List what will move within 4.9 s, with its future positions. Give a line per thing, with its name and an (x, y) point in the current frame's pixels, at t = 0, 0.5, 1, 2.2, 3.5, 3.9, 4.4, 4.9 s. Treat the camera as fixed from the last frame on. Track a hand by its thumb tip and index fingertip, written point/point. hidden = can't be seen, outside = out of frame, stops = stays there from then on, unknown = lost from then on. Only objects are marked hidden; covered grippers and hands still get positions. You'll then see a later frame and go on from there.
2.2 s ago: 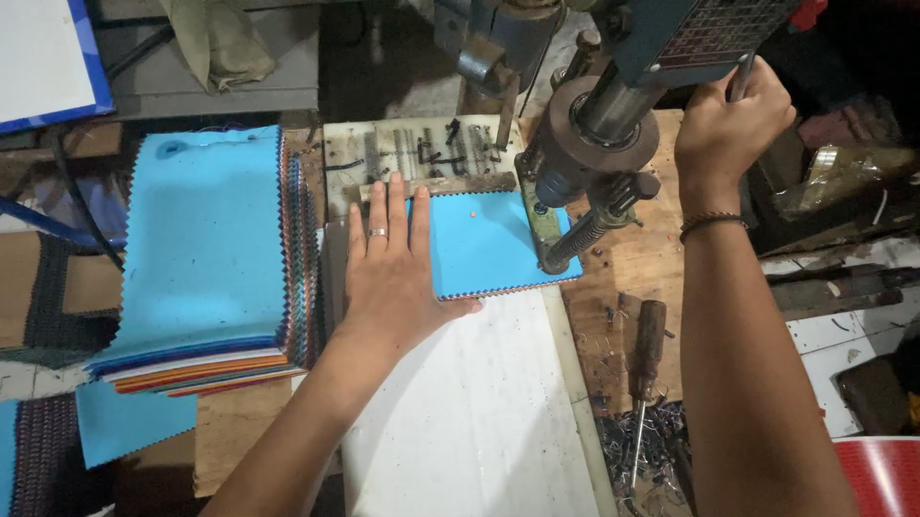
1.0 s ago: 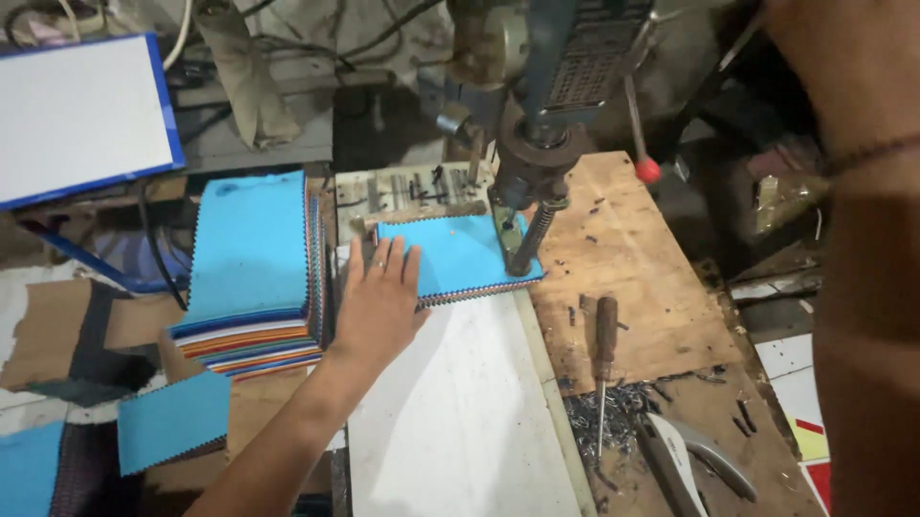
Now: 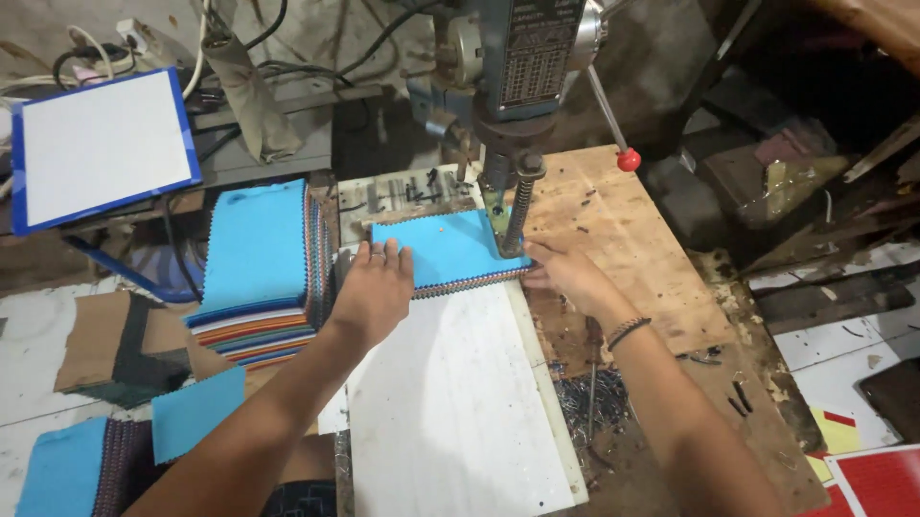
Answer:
fabric swatch stack with blue and green faces: (448, 253) (450, 253) (448, 289) (453, 436) (458, 438) (461, 433) (460, 437) (470, 433)
screwdriver with brown handle: (594, 362) (594, 362) (594, 362) (590, 323) (605, 427) (585, 418) (550, 401) (550, 401)
left hand: (400, 291)/(407, 254) (402, 282)/(410, 255) (424, 336)/(415, 316) (493, 375)/(460, 354) (485, 376)/(472, 368) (486, 378)/(460, 354) (488, 381)/(462, 362) (473, 442)/(442, 413)
right hand: (525, 245)/(530, 243) (513, 247)/(520, 243) (517, 269)/(519, 273) (590, 325)/(596, 268) (609, 434)/(599, 408) (551, 327)/(543, 306) (472, 370)/(460, 333) (508, 364)/(485, 326)

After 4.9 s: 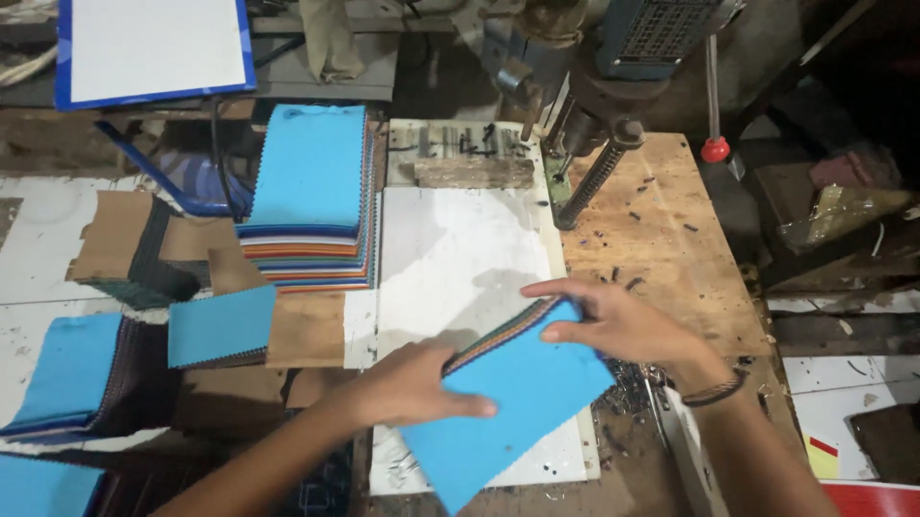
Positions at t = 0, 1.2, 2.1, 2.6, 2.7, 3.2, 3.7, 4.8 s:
fabric swatch stack with blue and green faces: (500, 399) (481, 387) (486, 381) (491, 384) (490, 382) (490, 379) (490, 376) (486, 371)
left hand: (511, 409)/(472, 374) (393, 440)/(384, 384) (386, 374)/(366, 363) (444, 367)/(391, 356) (441, 367)/(390, 355) (417, 363)/(379, 342) (402, 439)/(383, 393) (426, 435)/(423, 379)
right hand: (549, 339)/(528, 297) (502, 438)/(494, 403) (545, 339)/(575, 325) (547, 361)/(575, 355) (546, 360)/(578, 353) (560, 347)/(579, 348) (568, 347)/(575, 335) (437, 227)/(447, 196)

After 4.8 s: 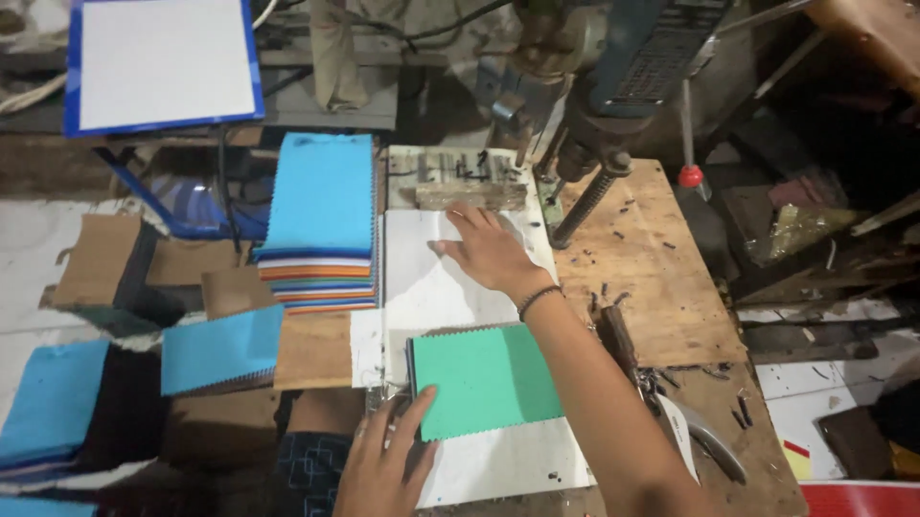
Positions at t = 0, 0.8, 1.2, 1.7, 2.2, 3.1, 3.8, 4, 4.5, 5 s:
fabric swatch stack with blue and green faces: (492, 379) (499, 373) (509, 334) (500, 245) (492, 230) stops
left hand: (436, 444)/(433, 389) (438, 436)/(433, 382) (454, 386)/(450, 333) (451, 288)/(448, 239) (446, 273)/(438, 225) (453, 270)/(448, 231) (451, 271)/(448, 231) (451, 271)/(448, 232) (451, 270)/(447, 230) (478, 282)/(481, 234)
right hand: (441, 244)/(448, 215) (575, 355)/(591, 385) (585, 318)/(584, 311) (575, 239)/(568, 240) (560, 230)/(560, 233) (565, 268)/(567, 252) (568, 221)/(560, 213) (561, 208)/(562, 200) (558, 210)/(565, 199) (578, 251)/(575, 238)

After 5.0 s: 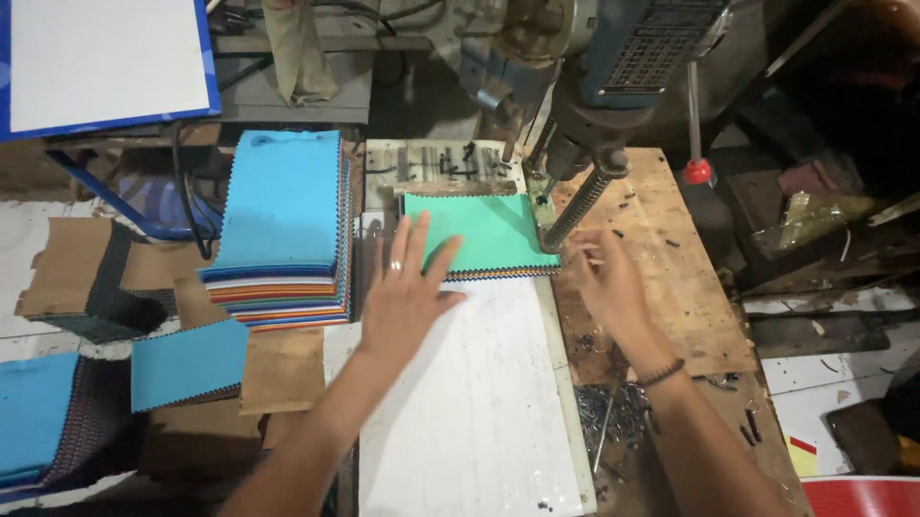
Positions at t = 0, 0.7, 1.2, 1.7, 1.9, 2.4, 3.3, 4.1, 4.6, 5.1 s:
drill press feed handle with red knobs: (694, 115) (694, 115) (694, 115) (694, 115) (694, 115) (694, 115) (728, 37) (692, 50) (713, 16) outside
left hand: (461, 292)/(462, 241) (461, 307)/(438, 280) (483, 298)/(461, 210) (463, 288)/(451, 208) (458, 285)/(448, 209) (472, 283)/(451, 203) stops
right hand: (571, 254)/(569, 240) (519, 292)/(513, 278) (563, 300)/(556, 286) (552, 277)/(567, 254) (551, 276)/(561, 255) (562, 280)/(576, 254) outside outside outside outside

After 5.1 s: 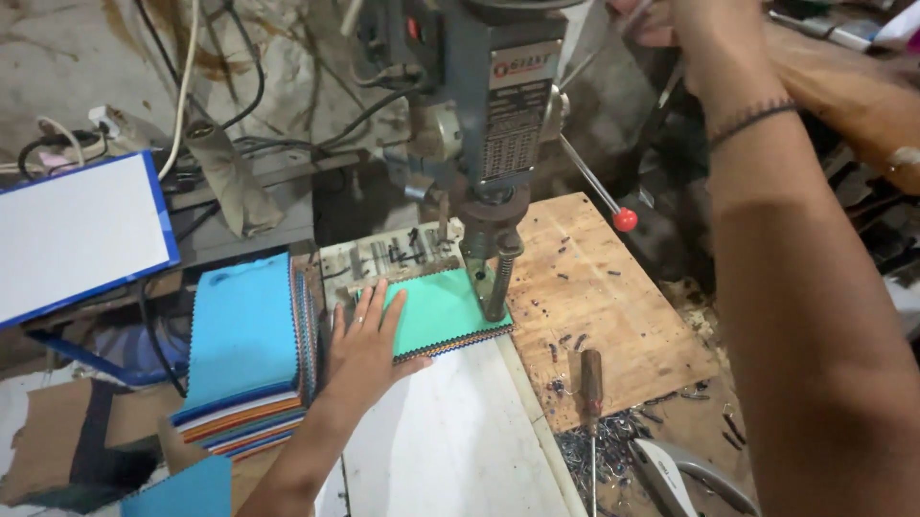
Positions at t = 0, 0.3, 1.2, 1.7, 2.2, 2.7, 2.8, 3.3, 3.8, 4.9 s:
drill press feed handle with red knobs: (582, 72) (617, 67) (629, 93) (603, 103) (593, 106) (591, 108) stops
right hand: outside outside/(703, 23) (594, 108)/(647, 147) (611, 110)/(652, 138) (600, 118)/(632, 143) (607, 123)/(637, 146) (606, 122)/(637, 146) (604, 124)/(642, 148) (602, 131)/(634, 158) (595, 124)/(631, 159)

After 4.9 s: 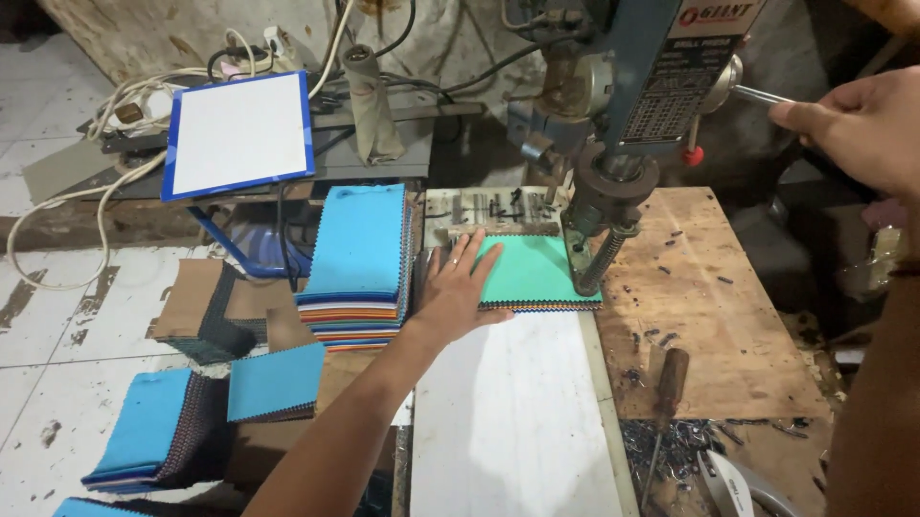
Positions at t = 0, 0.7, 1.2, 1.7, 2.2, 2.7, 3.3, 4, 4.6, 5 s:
drill press feed handle with red knobs: (762, 96) (758, 98) (758, 99) (757, 102) (756, 105) (754, 109) (755, 114) (757, 116) (753, 118) (756, 129)
right hand: (771, 101)/(804, 148) (772, 103)/(797, 141) (778, 108)/(813, 147) (774, 114)/(804, 141) (774, 120)/(805, 164) (773, 124)/(808, 179) (773, 127)/(806, 182) (776, 129)/(798, 171) (773, 130)/(793, 189) (754, 157)/(805, 192)

